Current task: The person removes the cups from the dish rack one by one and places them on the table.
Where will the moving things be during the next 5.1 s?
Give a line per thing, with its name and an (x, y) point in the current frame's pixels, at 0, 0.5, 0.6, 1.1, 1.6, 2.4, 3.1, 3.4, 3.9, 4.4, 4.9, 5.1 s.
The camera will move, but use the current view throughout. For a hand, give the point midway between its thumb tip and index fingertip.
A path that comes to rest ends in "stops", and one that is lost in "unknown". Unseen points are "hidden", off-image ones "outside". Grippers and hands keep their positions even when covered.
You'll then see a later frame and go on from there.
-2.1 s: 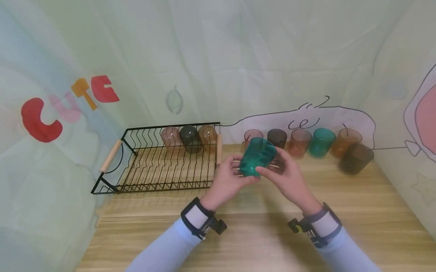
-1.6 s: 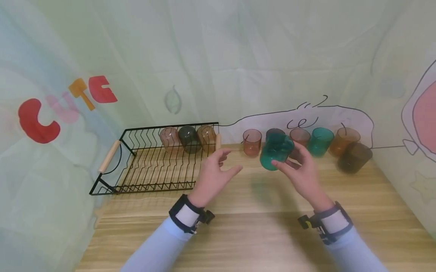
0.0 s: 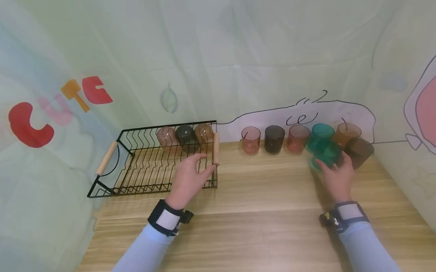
translucent pink cup: (168, 139) (168, 139) (168, 139) (168, 139) (168, 139) (168, 137) (168, 136) (166, 137) (160, 134) (171, 125) (191, 136) (200, 142)
left hand: (204, 160) (198, 156) (195, 154) (174, 140) (167, 138) (161, 130) (162, 131) (159, 132) (150, 126) (164, 121) (186, 134) (193, 137)
right hand: (320, 154) (322, 154) (324, 154) (316, 144) (273, 160) (265, 170) (266, 169) (267, 169) (268, 167) (269, 163) stops

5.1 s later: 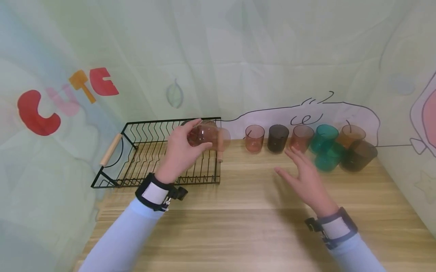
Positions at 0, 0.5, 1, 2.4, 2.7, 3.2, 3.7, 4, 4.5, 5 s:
translucent pink cup: (208, 137) (230, 144) (244, 146) (254, 151) (265, 151) (295, 150) (300, 155) stops
left hand: (199, 132) (215, 140) (227, 143) (244, 160) (238, 156) (213, 143) (199, 145) (195, 147) (190, 147) (182, 141)
right hand: (271, 159) (266, 156) (259, 154) (252, 150) (260, 150) (287, 150) (292, 154) (293, 153) (294, 152) (297, 154)

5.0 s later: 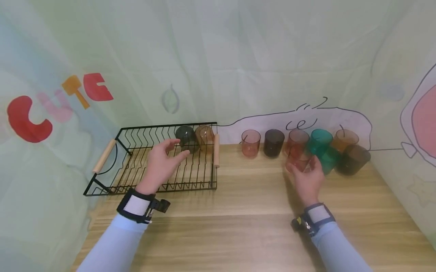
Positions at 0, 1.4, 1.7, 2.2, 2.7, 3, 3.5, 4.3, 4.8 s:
translucent dark gray cup: (187, 138) (187, 138) (189, 137) (190, 137) (184, 141) (180, 138) (193, 135) (234, 148) (247, 153)
left hand: (177, 146) (180, 132) (184, 132) (184, 134) (177, 136) (171, 133) (182, 131) (219, 145) (230, 151)
right hand: (293, 158) (244, 177) unknown

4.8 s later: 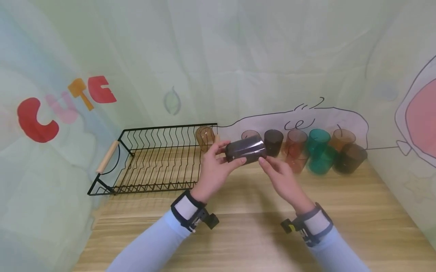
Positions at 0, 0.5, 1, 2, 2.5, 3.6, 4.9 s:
translucent dark gray cup: (245, 150) (249, 152) (251, 156) (270, 155) (274, 157) stops
left hand: (230, 149) (235, 158) (237, 164) (211, 149) (202, 148) (200, 152) (187, 140)
right hand: (252, 156) (250, 152) (247, 154) (263, 152) (266, 155) (267, 156) (259, 169)

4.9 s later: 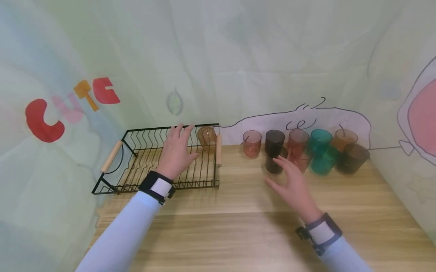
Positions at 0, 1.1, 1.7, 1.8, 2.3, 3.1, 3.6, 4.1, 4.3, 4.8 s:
translucent amber cup: (207, 138) (211, 136) (209, 136) (209, 136) (198, 128) (221, 131) (240, 144) (246, 151) (248, 155) (247, 157)
left hand: (189, 139) (204, 136) (201, 137) (199, 137) (189, 127) (205, 135) (225, 147) (234, 157) (236, 160) (230, 162)
right hand: (260, 168) (250, 175) (251, 175) (251, 174) (251, 168) (253, 158) (249, 155) (246, 153) (245, 154) (242, 159)

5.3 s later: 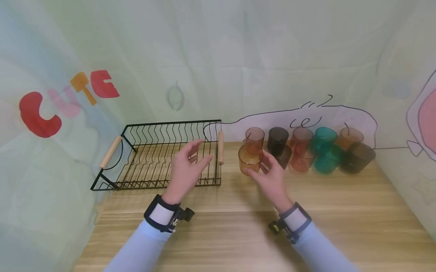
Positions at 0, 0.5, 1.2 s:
left hand: (201, 148) (192, 152) (191, 160)

